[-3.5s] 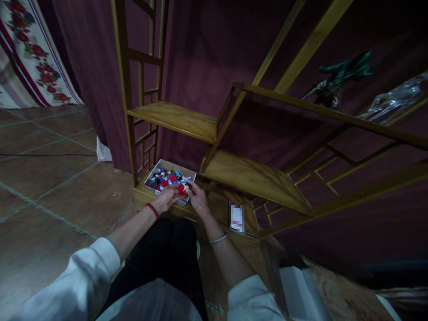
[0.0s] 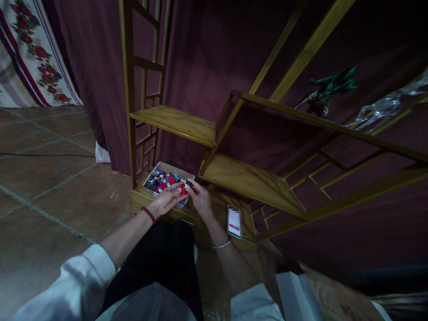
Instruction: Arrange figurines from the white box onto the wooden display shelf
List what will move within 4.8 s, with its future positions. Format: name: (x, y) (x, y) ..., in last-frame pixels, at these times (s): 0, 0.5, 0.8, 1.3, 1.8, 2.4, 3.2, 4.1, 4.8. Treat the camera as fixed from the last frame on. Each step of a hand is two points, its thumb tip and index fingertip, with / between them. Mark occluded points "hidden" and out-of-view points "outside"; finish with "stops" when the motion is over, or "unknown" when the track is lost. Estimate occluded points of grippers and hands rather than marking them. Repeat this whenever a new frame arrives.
small red figurine with black hair: (185, 188) (186, 186) (186, 185) (188, 185) (192, 185) (201, 187) (232, 187) (253, 185) (259, 182)
left hand: (181, 190)/(183, 185) (184, 190)/(186, 184) (182, 189)/(184, 184) (184, 188)/(186, 183) (189, 188)/(191, 184) (198, 189)/(201, 185) (230, 190)/(233, 186) (252, 191)/(254, 186) (260, 188)/(260, 184)
right hand: (188, 188)/(188, 179) (189, 187)/(189, 178) (188, 187)/(188, 177) (189, 187)/(192, 175) (194, 186)/(194, 176) (204, 190)/(203, 182) (232, 194)/(233, 186) (254, 192)/(254, 184) (260, 189)/(259, 183)

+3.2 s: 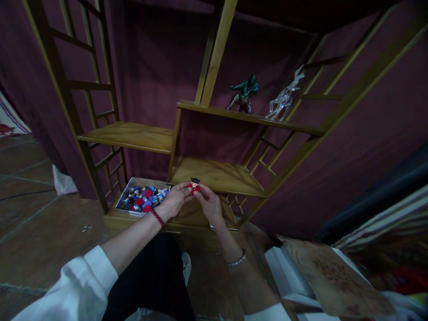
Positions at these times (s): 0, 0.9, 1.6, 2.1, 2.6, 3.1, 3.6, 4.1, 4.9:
small red figurine with black hair: (195, 185) (213, 179) (219, 175) (219, 175) (217, 174) (215, 174) stops
left hand: (193, 189)/(194, 185) (213, 184)/(214, 180) (221, 180)/(221, 177) (219, 180)/(220, 177) (216, 180)/(217, 177) stops
right hand: (196, 193)/(196, 184) (215, 185)/(215, 178) (221, 181)/(220, 176) (221, 180)/(220, 175) (218, 179)/(218, 175) (216, 179)/(216, 174) stops

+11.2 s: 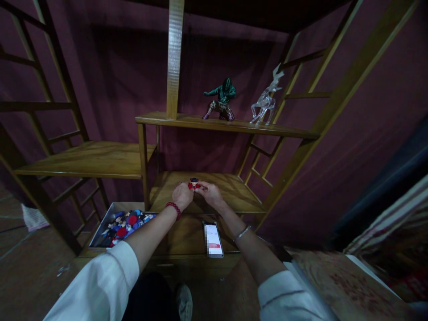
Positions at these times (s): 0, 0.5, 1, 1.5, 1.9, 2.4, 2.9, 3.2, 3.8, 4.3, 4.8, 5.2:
small red figurine with black hair: (193, 185) (189, 183) (184, 183) (185, 184) (186, 184) (181, 184) (177, 181) stops
left hand: (193, 190)/(191, 187) (187, 188)/(185, 187) (183, 188)/(182, 187) (183, 189)/(182, 188) (185, 189)/(183, 189) (180, 188)/(178, 188) (176, 185)/(173, 185) (176, 186)/(174, 185) (176, 186)/(174, 185) (176, 186)/(174, 184) (175, 187)/(173, 184) (174, 187)/(175, 189)
right hand: (195, 190)/(194, 185) (190, 190)/(188, 184) (186, 189)/(186, 183) (186, 190)/(186, 185) (188, 191)/(187, 185) (182, 190)/(182, 184) (179, 187)/(178, 182) (179, 187)/(178, 182) (179, 187)/(178, 181) (178, 187)/(179, 182) (180, 188)/(180, 182) (184, 188)/(182, 186)

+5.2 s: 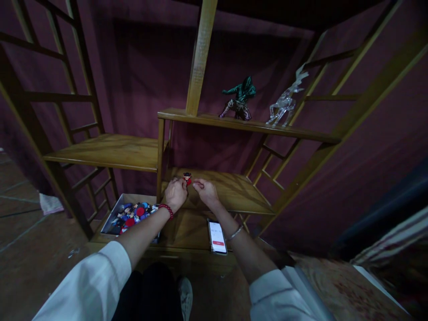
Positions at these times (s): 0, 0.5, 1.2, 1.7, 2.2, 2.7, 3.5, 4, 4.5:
left hand: (184, 183)/(185, 185) (178, 200)/(182, 201) (143, 236)/(150, 233) (127, 238)/(135, 233) (126, 229)/(131, 227) (128, 224)/(128, 226) (128, 223)/(130, 223) (126, 223)/(128, 227) (124, 227)/(128, 228)
right hand: (193, 184)/(192, 182) (185, 201)/(181, 200) (146, 238)/(139, 237) (145, 238)/(141, 236) (146, 232)/(142, 231) (134, 231)/(130, 232) (129, 230)/(129, 224) stops

